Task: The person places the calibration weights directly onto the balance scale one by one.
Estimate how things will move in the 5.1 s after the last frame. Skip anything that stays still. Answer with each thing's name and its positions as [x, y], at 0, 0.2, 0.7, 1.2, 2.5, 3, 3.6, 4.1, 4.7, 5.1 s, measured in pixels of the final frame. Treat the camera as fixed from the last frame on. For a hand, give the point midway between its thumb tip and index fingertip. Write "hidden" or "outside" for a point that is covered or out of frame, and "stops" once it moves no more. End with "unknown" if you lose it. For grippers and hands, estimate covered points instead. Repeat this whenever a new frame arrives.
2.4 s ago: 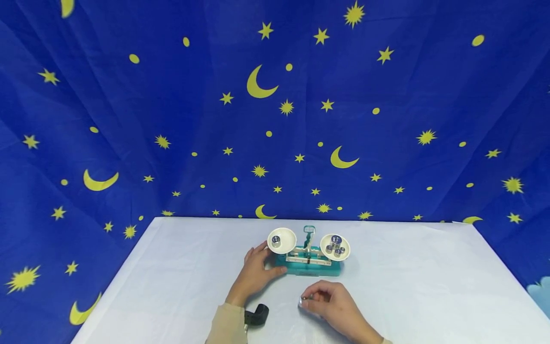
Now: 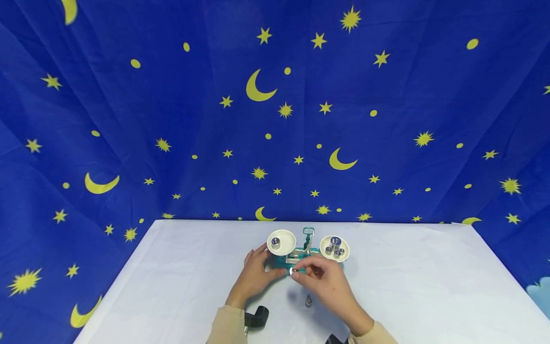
medium silver calibration weight: [292, 271] [291, 268] [286, 259] [284, 252] [281, 240] [281, 241] [279, 244] stops
right hand: [291, 273] [289, 270] [285, 262] [280, 255] [278, 240] [279, 241] [275, 244] [275, 245] [277, 244] [281, 246]

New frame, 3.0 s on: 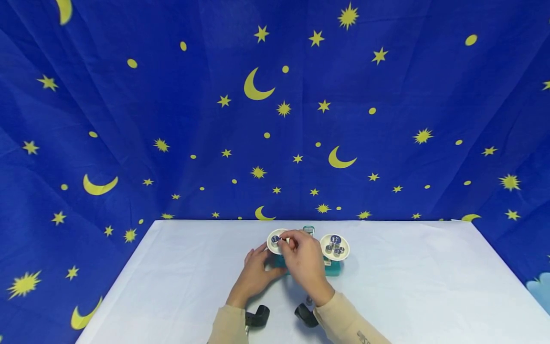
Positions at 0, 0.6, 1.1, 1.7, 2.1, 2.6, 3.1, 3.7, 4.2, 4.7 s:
right hand: [278, 240] [274, 244] [274, 245] [277, 243] [281, 245] [294, 255] [303, 267] [308, 284] [307, 293] [308, 296]

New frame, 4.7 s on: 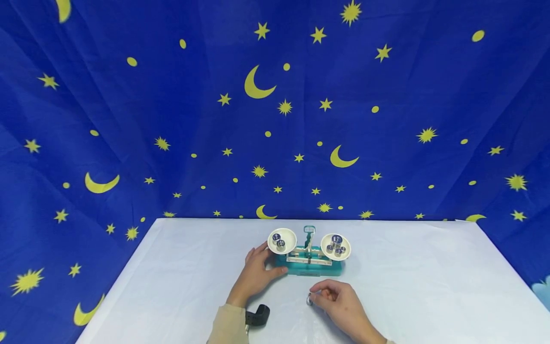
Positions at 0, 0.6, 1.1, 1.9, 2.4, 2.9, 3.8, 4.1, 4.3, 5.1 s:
small silver calibration weight: [309, 301] [309, 301] [309, 302] [309, 301] [309, 300] [310, 300] [310, 295] [312, 293] [312, 292] [312, 287]

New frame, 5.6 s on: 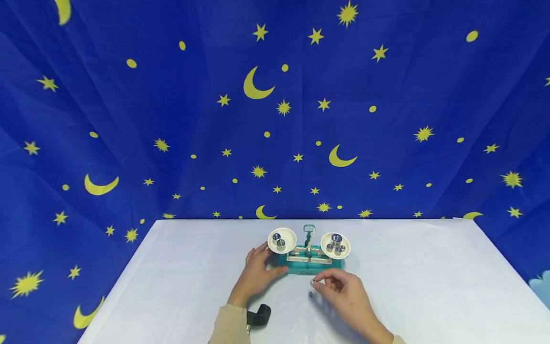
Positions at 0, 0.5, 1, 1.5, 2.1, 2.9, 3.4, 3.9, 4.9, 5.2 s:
small silver calibration weight: [313, 283] [311, 277] [307, 270] [302, 261] [296, 251] [291, 242] [288, 240] stops
right hand: [312, 284] [310, 279] [306, 272] [300, 264] [294, 254] [291, 241] [287, 240] [285, 238] [285, 237] [290, 240]

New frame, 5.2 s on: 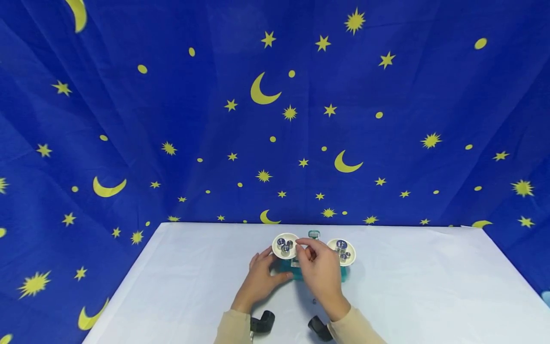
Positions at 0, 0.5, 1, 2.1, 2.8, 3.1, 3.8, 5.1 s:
right hand: [295, 245] [305, 258] [310, 269] [316, 292] [315, 299] [315, 300] stops

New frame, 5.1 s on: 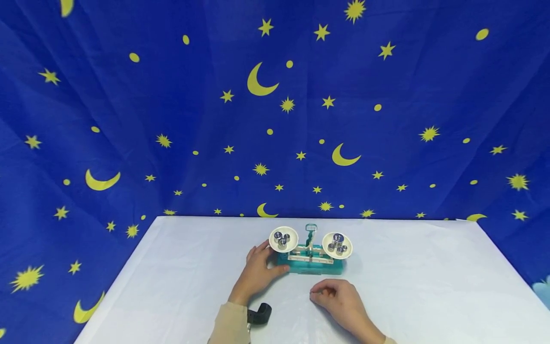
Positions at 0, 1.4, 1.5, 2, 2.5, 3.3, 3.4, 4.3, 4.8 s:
tiny silver calibration weight: [311, 293] [311, 289] [310, 287] [303, 279] [297, 273] [289, 263] [289, 261] [289, 249] [291, 242]
right hand: [308, 295] [309, 290] [307, 288] [301, 281] [293, 275] [286, 265] [286, 264] [287, 249] [289, 244]

